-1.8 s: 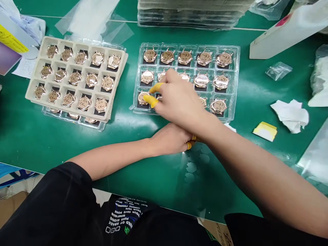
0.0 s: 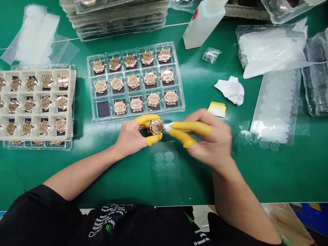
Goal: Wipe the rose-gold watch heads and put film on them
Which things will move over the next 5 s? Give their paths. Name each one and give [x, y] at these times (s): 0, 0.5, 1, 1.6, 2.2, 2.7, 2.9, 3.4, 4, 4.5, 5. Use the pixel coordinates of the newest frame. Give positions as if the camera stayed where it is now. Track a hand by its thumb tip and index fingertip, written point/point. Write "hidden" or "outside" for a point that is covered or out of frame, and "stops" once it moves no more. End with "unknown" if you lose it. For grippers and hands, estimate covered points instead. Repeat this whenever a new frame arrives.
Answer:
rose-gold watch head: [157, 127] [156, 128] [156, 127] [167, 142] [168, 144] [160, 129] stops
small white wiping cloth: [168, 127] [171, 131] [188, 120] [193, 120] stops
round clear protective film: hidden hidden hidden hidden hidden [190, 119] [163, 129] [159, 128] stops
left hand: [160, 138]/[160, 120] [160, 139]/[160, 121] [160, 138]/[160, 121] [166, 148]/[172, 137] [167, 149]/[174, 137] [164, 141]/[162, 122] stops
right hand: [173, 128]/[170, 126] [162, 128]/[160, 128] [178, 118]/[179, 118] [179, 132]/[172, 127] [178, 128]/[175, 131] [190, 120]/[190, 120] [171, 129]/[170, 128] [163, 129]/[165, 130] [163, 128]/[164, 130] [220, 113]/[224, 97] [207, 118]/[213, 124]

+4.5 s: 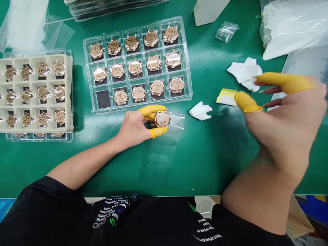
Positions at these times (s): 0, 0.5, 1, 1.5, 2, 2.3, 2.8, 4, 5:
rose-gold watch head: [162, 119] [162, 118] [160, 120] [160, 118] [162, 120] [163, 122] [100, 103] [102, 100] [102, 100]
rose-gold watch head: [173, 59] [173, 59] [173, 59] [173, 59] [173, 59] [173, 59] [173, 59] [160, 118] [159, 118]
small white wiping cloth: [200, 111] [200, 111] [200, 111] [200, 111] [200, 111] [200, 111] [200, 111] [200, 111] [173, 123]
yellow and white squeegee card: [227, 97] [232, 100] [172, 122] [169, 124] [219, 93] [224, 79] stops
left hand: [166, 131]/[166, 111] [165, 131]/[166, 111] [164, 131]/[164, 112] [165, 131]/[164, 112] [164, 130]/[166, 112] [165, 131]/[169, 111] [157, 127]/[156, 123] [167, 132]/[163, 110] [163, 131]/[165, 111]
right hand: [231, 100]/[238, 82] [216, 106]/[223, 112] [173, 128]/[170, 128] [179, 123]/[170, 124] [218, 100]/[237, 80] [167, 122]/[168, 107] [102, 98]/[101, 95] [150, 120]/[163, 108] [164, 120]/[162, 119]

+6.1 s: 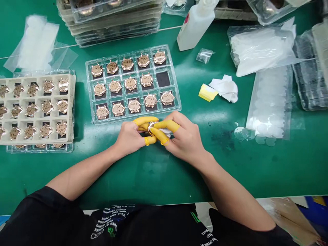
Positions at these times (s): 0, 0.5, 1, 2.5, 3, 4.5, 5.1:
rose-gold watch head: [153, 128] [160, 133] [159, 130] stops
small white wiping cloth: [166, 132] [180, 116] stops
yellow and white squeegee card: [208, 93] [208, 93] [208, 93] [208, 93] [208, 93] [209, 98] [206, 109]
right hand: [159, 126]/[159, 126] [175, 128]/[172, 122] [176, 129]/[178, 131] [159, 129]/[161, 129] [160, 129]/[161, 129] [204, 98]/[219, 95] [195, 117]/[204, 102]

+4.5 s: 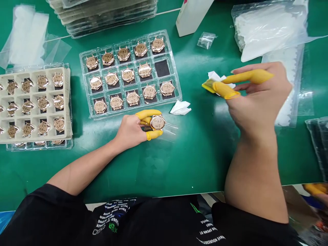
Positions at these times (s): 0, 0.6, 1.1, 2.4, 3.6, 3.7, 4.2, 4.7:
yellow and white squeegee card: [211, 86] [208, 97] [164, 124] [169, 123] [158, 130] [157, 132] [172, 125] [199, 110]
right hand: [206, 86]/[222, 82] [196, 106]/[206, 91] [162, 128]/[165, 129] [167, 127]/[168, 132] [170, 130]/[159, 136] [167, 132]/[157, 140] [178, 127]/[168, 112] [160, 121]/[159, 113]

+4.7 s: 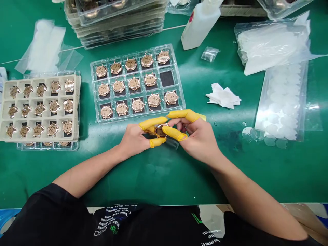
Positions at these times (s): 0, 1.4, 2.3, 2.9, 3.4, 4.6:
rose-gold watch head: [161, 130] [167, 78] stops
rose-gold watch head: [150, 81] [161, 126] [157, 125] [156, 127] [156, 128] [164, 138]
small white wiping cloth: hidden hidden [189, 124] [171, 130] [170, 133] hidden
left hand: [165, 141]/[165, 121] [164, 138]/[159, 118] [162, 136]/[158, 118] [163, 140]/[160, 122] [162, 139]/[160, 122] [165, 146]/[167, 130]
right hand: [164, 129]/[163, 120] [156, 130]/[160, 119] [174, 122]/[174, 121] [160, 127]/[161, 127] [161, 127]/[161, 128] [176, 123]/[173, 127]

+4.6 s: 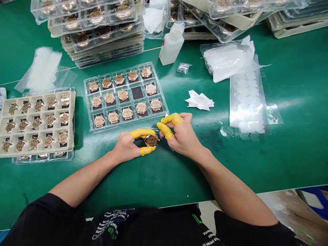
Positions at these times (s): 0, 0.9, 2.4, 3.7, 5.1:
rose-gold watch head: [151, 140] [147, 132] [147, 132] [147, 134] hidden
rose-gold watch head: [123, 95] [123, 95] [123, 95] [123, 95] [132, 94]
yellow and white squeegee card: [180, 124] [180, 124] [192, 119] [156, 135] [181, 113]
left hand: [154, 148]/[155, 134] [152, 143]/[149, 126] [153, 142]/[149, 126] [152, 144]/[149, 129] [152, 139]/[148, 125]
right hand: [161, 127]/[160, 130] [149, 132]/[152, 134] [198, 129]/[201, 126] [157, 133]/[164, 141] [131, 100]/[133, 89]

